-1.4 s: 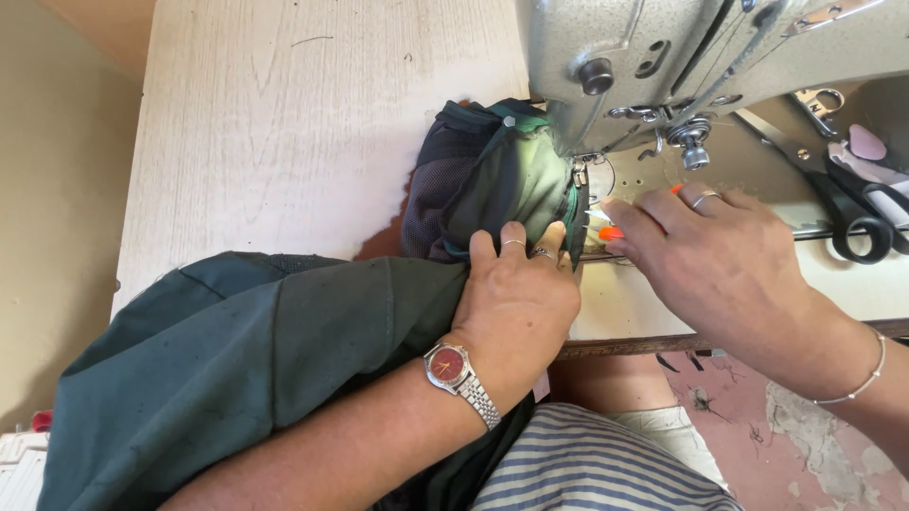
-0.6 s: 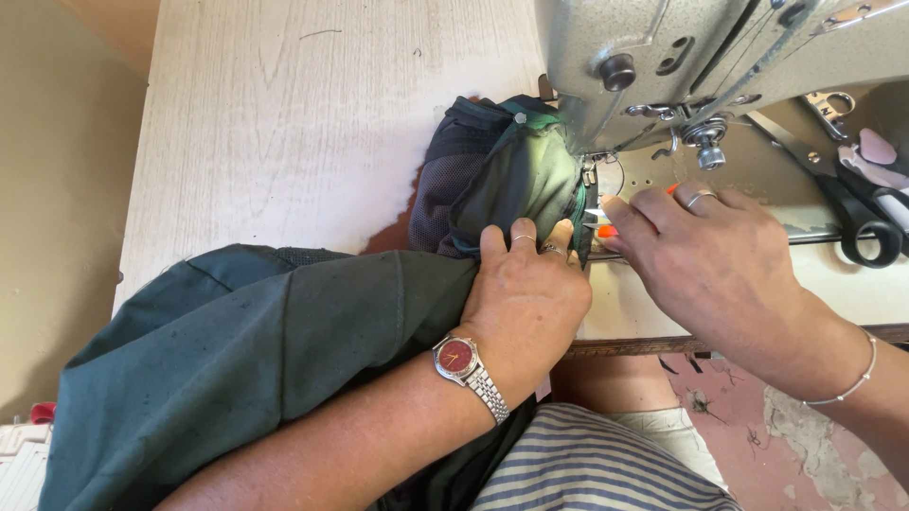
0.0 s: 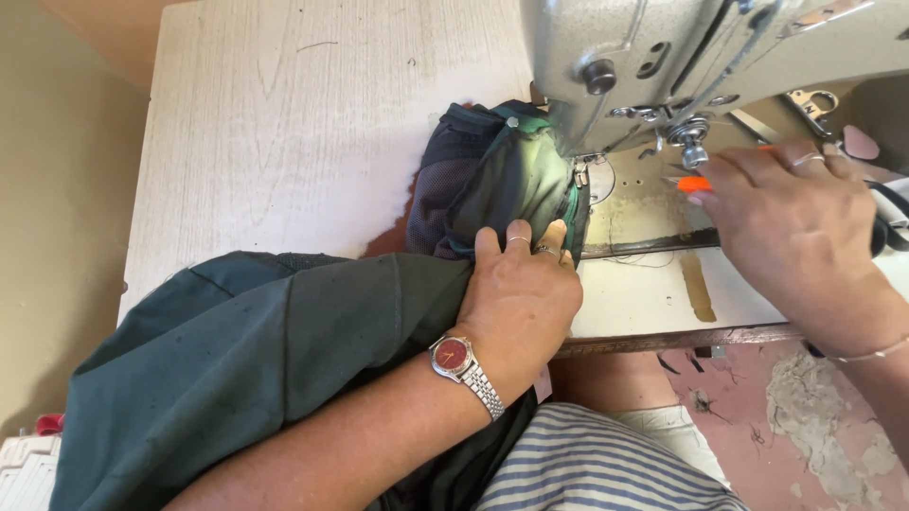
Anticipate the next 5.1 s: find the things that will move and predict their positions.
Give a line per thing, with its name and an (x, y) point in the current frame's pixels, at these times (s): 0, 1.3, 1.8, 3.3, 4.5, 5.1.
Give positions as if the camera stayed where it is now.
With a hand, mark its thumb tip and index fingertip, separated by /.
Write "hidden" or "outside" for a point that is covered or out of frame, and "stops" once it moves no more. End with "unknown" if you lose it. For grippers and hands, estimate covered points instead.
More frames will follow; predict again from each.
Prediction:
orange thread snips: (699, 182) (749, 168) (749, 168) (612, 224) (615, 215) (726, 204)
dark green garment: (362, 315) (365, 321) (363, 316) (367, 282) (359, 274) (360, 277)
left hand: (531, 301)/(545, 286) (545, 278)/(550, 279) (556, 292)/(557, 267) (559, 226)/(564, 219) (557, 224)/(563, 221) (560, 217)/(562, 226)
right hand: (691, 186)/(715, 166) (583, 230)/(589, 227) (619, 413)/(636, 400) (600, 236)/(620, 224) (609, 223)/(628, 212) (653, 228)/(634, 209)

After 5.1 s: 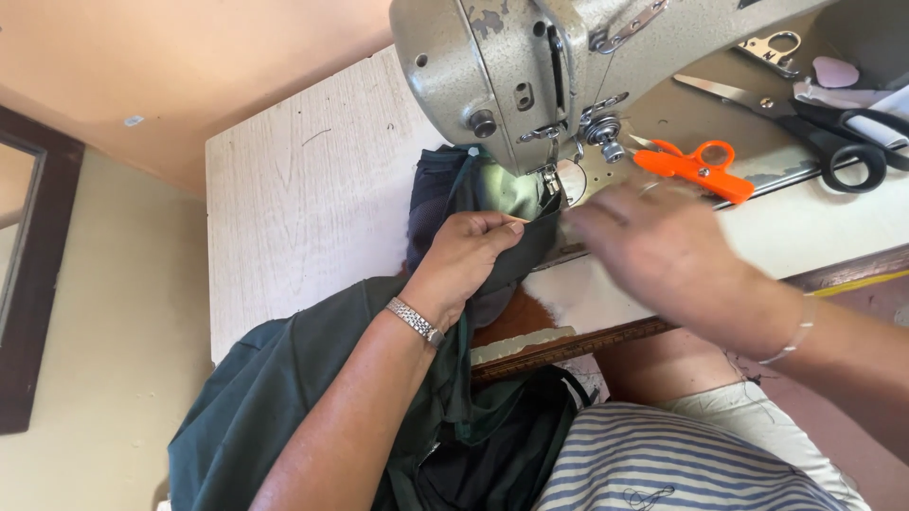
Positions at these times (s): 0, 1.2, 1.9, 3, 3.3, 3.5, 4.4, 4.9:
dark green garment: (364, 318) (361, 317) (359, 313) (391, 288) (400, 288) (406, 295) (398, 292) (389, 290)
left hand: (523, 226)/(534, 232) (508, 203)/(525, 218) (498, 208)/(530, 229) (541, 241)/(528, 223) (543, 249)/(540, 236) (546, 258)/(550, 241) (527, 252)/(532, 225) (530, 245)/(531, 221)
right hand: (609, 215)/(584, 203) (559, 223)/(551, 228) (522, 503)/(493, 464) (524, 345)/(537, 265) (535, 349)/(540, 289) (610, 239)/(604, 223) (580, 190)/(576, 189) (586, 194)/(578, 199)

